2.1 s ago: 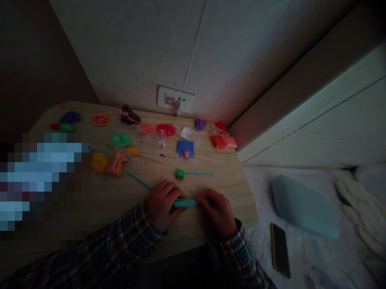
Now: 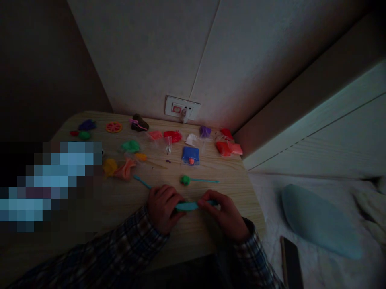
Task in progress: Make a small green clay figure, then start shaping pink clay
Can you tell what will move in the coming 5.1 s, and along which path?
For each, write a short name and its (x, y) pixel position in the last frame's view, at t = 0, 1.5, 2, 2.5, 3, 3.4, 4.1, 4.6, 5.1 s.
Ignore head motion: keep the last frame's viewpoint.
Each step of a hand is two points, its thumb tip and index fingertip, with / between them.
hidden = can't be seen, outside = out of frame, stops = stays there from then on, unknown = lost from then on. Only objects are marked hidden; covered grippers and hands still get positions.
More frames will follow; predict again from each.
left hand: (187, 207)/(183, 204) (188, 208)/(185, 205) (187, 210)/(185, 204) (188, 209)/(184, 205) (189, 209)/(187, 205) (190, 211)/(189, 205) (192, 212)/(189, 205) (192, 213)/(190, 204) (180, 213)/(177, 203)

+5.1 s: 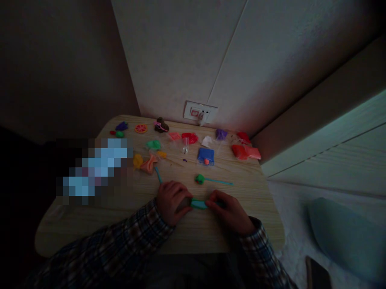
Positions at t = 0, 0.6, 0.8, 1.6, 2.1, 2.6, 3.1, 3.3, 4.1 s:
green clay block body: (197, 202) (194, 202) (191, 201) (177, 187) (181, 185) (180, 186) (181, 186) (177, 184) (176, 188)
green clay head: (200, 179) (200, 179) (200, 179) (200, 179) (200, 163) (190, 171) (187, 175) (186, 175) (190, 170)
teal plastic clay knife: (205, 205) (210, 200) (208, 200) (208, 192) (208, 184) stops
left hand: (194, 207)/(192, 198) (189, 205)/(193, 197) (188, 204)/(194, 195) (173, 185)/(177, 179) (182, 190)/(183, 183) (184, 190)/(182, 186) (185, 191)/(182, 180) (182, 189)/(182, 179) (174, 181)/(188, 185)
right hand: (206, 201)/(211, 207) (211, 197)/(215, 204) (210, 197)/(214, 204) (202, 183)/(201, 172) (203, 167)/(196, 159) (194, 172)/(191, 165) (190, 176)/(186, 169) (188, 179)/(186, 169) (193, 171)/(190, 164)

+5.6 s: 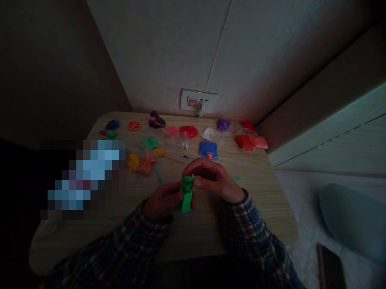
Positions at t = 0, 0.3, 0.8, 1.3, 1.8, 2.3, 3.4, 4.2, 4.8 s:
green clay block body: (186, 201) (187, 201) (186, 201) (186, 201) (182, 200) (185, 211) (188, 199) (186, 188) (187, 184)
green clay head: (188, 184) (188, 184) (185, 184) (184, 185) (182, 183) (186, 192) (189, 183) (190, 173) (188, 171)
left hand: (182, 195)/(190, 193) (182, 195)/(190, 192) (183, 194)/(190, 188) (182, 193)/(188, 187) (178, 192)/(187, 187) (178, 199)/(191, 197) (186, 198)/(188, 193) (187, 200)/(191, 186) (187, 190)/(186, 180)
right hand: (191, 184)/(186, 177) (191, 184)/(185, 177) (187, 187)/(184, 179) (186, 187)/(183, 180) (190, 192)/(176, 171) (192, 197)/(174, 191) (194, 190)/(185, 183) (194, 179)/(184, 174) (194, 177)/(184, 165)

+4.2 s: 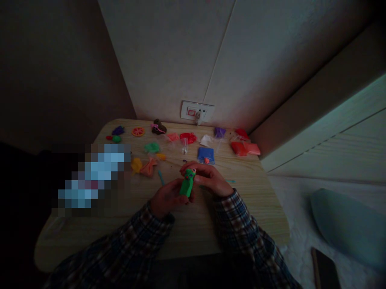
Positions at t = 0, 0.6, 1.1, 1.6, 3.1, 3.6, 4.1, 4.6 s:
green clay block body: (186, 188) (187, 185) (189, 173) (188, 176) stops
left hand: (187, 199)/(190, 187) (187, 190)/(186, 182) (178, 182)/(177, 171) (173, 185)/(177, 177) (183, 178)/(185, 173) (184, 178)/(184, 173) (182, 180)/(183, 169) (181, 179)/(181, 171)
right hand: (193, 179)/(185, 175) (194, 178)/(184, 167) (187, 175)/(189, 169) (188, 180)/(188, 172) (190, 182)/(189, 175) (194, 190)/(187, 174) (194, 191)/(186, 174) (194, 187)/(186, 174)

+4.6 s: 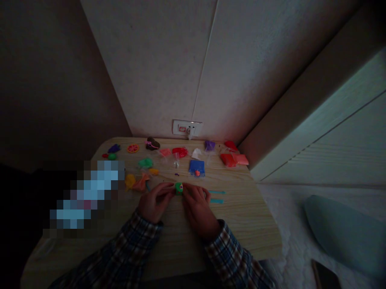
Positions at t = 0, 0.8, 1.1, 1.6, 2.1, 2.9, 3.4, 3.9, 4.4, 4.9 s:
green clay block body: (179, 192) (178, 193) (178, 192) (178, 192) (181, 191) (187, 195) (186, 197) (185, 204) (185, 209) (185, 211)
green clay head: (179, 187) (178, 188) (178, 188) (178, 187) (182, 184) (189, 184) (189, 184) (186, 189) (186, 193) (185, 194)
left hand: (173, 194)/(173, 185) (174, 193)/(174, 187) (174, 194)/(175, 187) (174, 195)/(175, 186) (176, 194)/(179, 182) (185, 200)/(185, 192) (185, 202)/(178, 192) (191, 217)/(181, 185) (191, 219)/(186, 188) (191, 221)/(186, 189)
right hand: (186, 201)/(178, 188) (190, 195)/(187, 179) (188, 197)/(186, 178) (187, 198)/(184, 180) (181, 197)/(180, 183) (191, 192)/(184, 189) (189, 196)/(183, 190) (187, 205)/(181, 196) (189, 210)/(182, 206) (188, 211)/(181, 210)

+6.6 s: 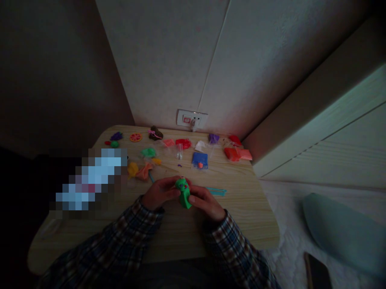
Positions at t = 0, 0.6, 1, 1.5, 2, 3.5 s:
green clay block body: (185, 199) (182, 189) (184, 181) (182, 185) stops
green clay head: (182, 185) (178, 175) (182, 170) (180, 177) stops
left hand: (180, 193)/(186, 183) (177, 183)/(182, 174) (176, 177)/(173, 170) (178, 187)/(174, 189) (178, 191)/(176, 193) (164, 187)/(166, 185)
right hand: (189, 199)/(182, 199) (192, 189)/(188, 192) (187, 185)/(188, 187) (186, 189)/(188, 192) (186, 192)/(185, 196) (242, 158)/(244, 149)

